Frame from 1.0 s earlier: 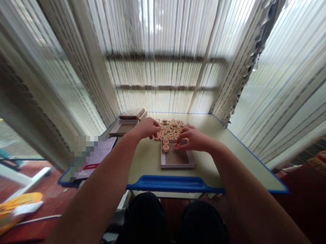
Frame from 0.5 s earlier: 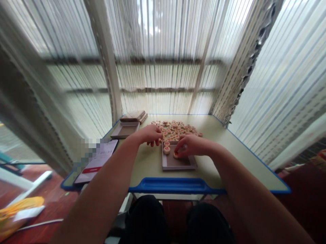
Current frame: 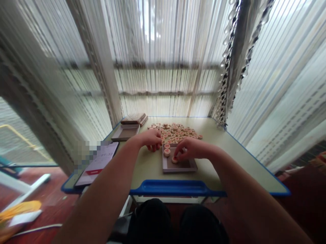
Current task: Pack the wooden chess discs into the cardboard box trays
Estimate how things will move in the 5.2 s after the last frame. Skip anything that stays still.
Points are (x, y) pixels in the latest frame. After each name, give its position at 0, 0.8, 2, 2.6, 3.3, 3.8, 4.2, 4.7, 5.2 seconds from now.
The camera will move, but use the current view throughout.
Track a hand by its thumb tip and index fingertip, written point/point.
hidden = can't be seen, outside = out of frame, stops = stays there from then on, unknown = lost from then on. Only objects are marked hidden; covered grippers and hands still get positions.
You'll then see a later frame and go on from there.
round wooden chess disc with red character: (174, 160) (170, 160) (166, 160) stops
left hand: (160, 144)/(161, 146) (161, 139)/(159, 144) (159, 138)/(158, 141) (161, 132)/(159, 134) (158, 129)/(158, 133) (161, 135)/(163, 136) (163, 138)/(165, 138) stops
right hand: (177, 160)/(174, 157) (173, 162)/(172, 158) (169, 162)/(174, 161) (174, 154)/(171, 156) (181, 137)/(178, 136) (185, 134)/(181, 134) (184, 134)/(181, 133) (188, 134)/(185, 132) (183, 133)/(181, 133)

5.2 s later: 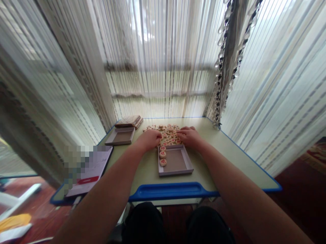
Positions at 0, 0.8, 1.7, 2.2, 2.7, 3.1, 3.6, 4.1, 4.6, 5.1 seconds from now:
left hand: (159, 139)/(162, 139) (159, 138)/(160, 138) (145, 141)/(145, 139) (147, 142)/(148, 142) (144, 146)/(143, 147) (150, 149)/(147, 151) (154, 144)/(149, 146) (151, 144)/(148, 146) (156, 133)/(150, 132) (156, 132)/(155, 132)
right hand: (179, 134)/(177, 134) (180, 136)/(177, 136) (185, 132)/(184, 130) (190, 132)/(190, 131) (189, 134)/(190, 133) (188, 134)/(188, 133) (190, 134)/(188, 133) (184, 137)/(183, 136) (181, 133)/(183, 129) (179, 133)/(179, 129)

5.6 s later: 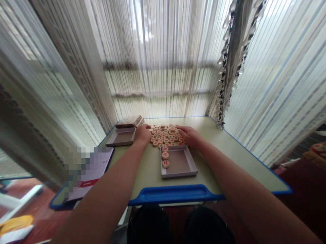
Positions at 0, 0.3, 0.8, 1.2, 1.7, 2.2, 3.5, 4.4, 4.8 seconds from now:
left hand: (147, 131)/(150, 128) (152, 129)/(151, 132) (154, 129)/(152, 130) (151, 132)/(151, 132) (148, 134)/(152, 132) (145, 134)/(149, 130) (148, 136)/(147, 136) (144, 136)/(148, 134) (155, 130)/(155, 126)
right hand: (178, 131)/(175, 128) (174, 132)/(171, 131) (174, 134)/(172, 134) (177, 137)/(174, 136) (177, 142)/(174, 142) (183, 134)/(180, 133) (185, 133)/(182, 128) (185, 132)/(182, 131) (185, 132)/(182, 132)

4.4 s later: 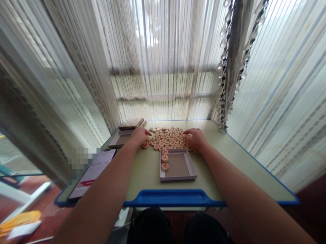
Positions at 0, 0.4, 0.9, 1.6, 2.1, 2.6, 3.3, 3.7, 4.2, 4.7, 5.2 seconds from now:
left hand: (145, 137)/(150, 136) (156, 132)/(157, 128) (151, 135)/(151, 134) (147, 134)/(151, 132) (150, 131)/(152, 132) (151, 128)/(152, 131) (152, 128)/(153, 131) (152, 128)/(153, 131) (152, 128)/(152, 131) (152, 128)/(152, 131) (159, 130)/(158, 132)
right hand: (186, 135)/(184, 134) (186, 135)/(183, 134) (187, 135)/(184, 135) (187, 135)/(185, 135) (164, 129)/(163, 126) (164, 124)/(163, 126) (167, 128)/(165, 126) (168, 128)/(164, 127) (165, 132)/(167, 131) (163, 129)/(162, 129) (162, 130)/(162, 129)

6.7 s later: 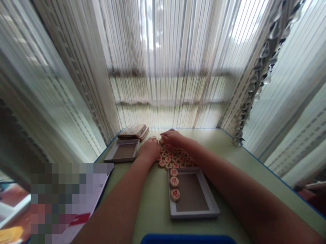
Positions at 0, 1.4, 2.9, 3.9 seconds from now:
left hand: (160, 143)/(158, 145) (157, 144)/(161, 142) (161, 143)/(164, 140) (165, 147)/(167, 147)
right hand: (163, 139)/(160, 138) (168, 139)/(163, 139) (181, 120)/(176, 119) (187, 133)/(186, 132)

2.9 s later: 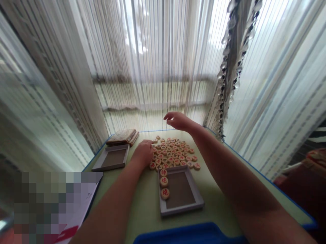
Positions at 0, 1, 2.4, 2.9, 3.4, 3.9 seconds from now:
round wooden chess disc: hidden (176, 131) (144, 141) stops
left hand: (151, 145)/(154, 142) (155, 148)/(157, 148) (154, 150)/(159, 148) (158, 153)/(165, 151) (160, 154)/(165, 155) (159, 154)/(164, 154)
right hand: (168, 122)/(164, 121) (176, 133)/(175, 132) (163, 125)/(158, 120) (187, 146)/(184, 142) (189, 158)/(190, 158) (192, 155)/(192, 153)

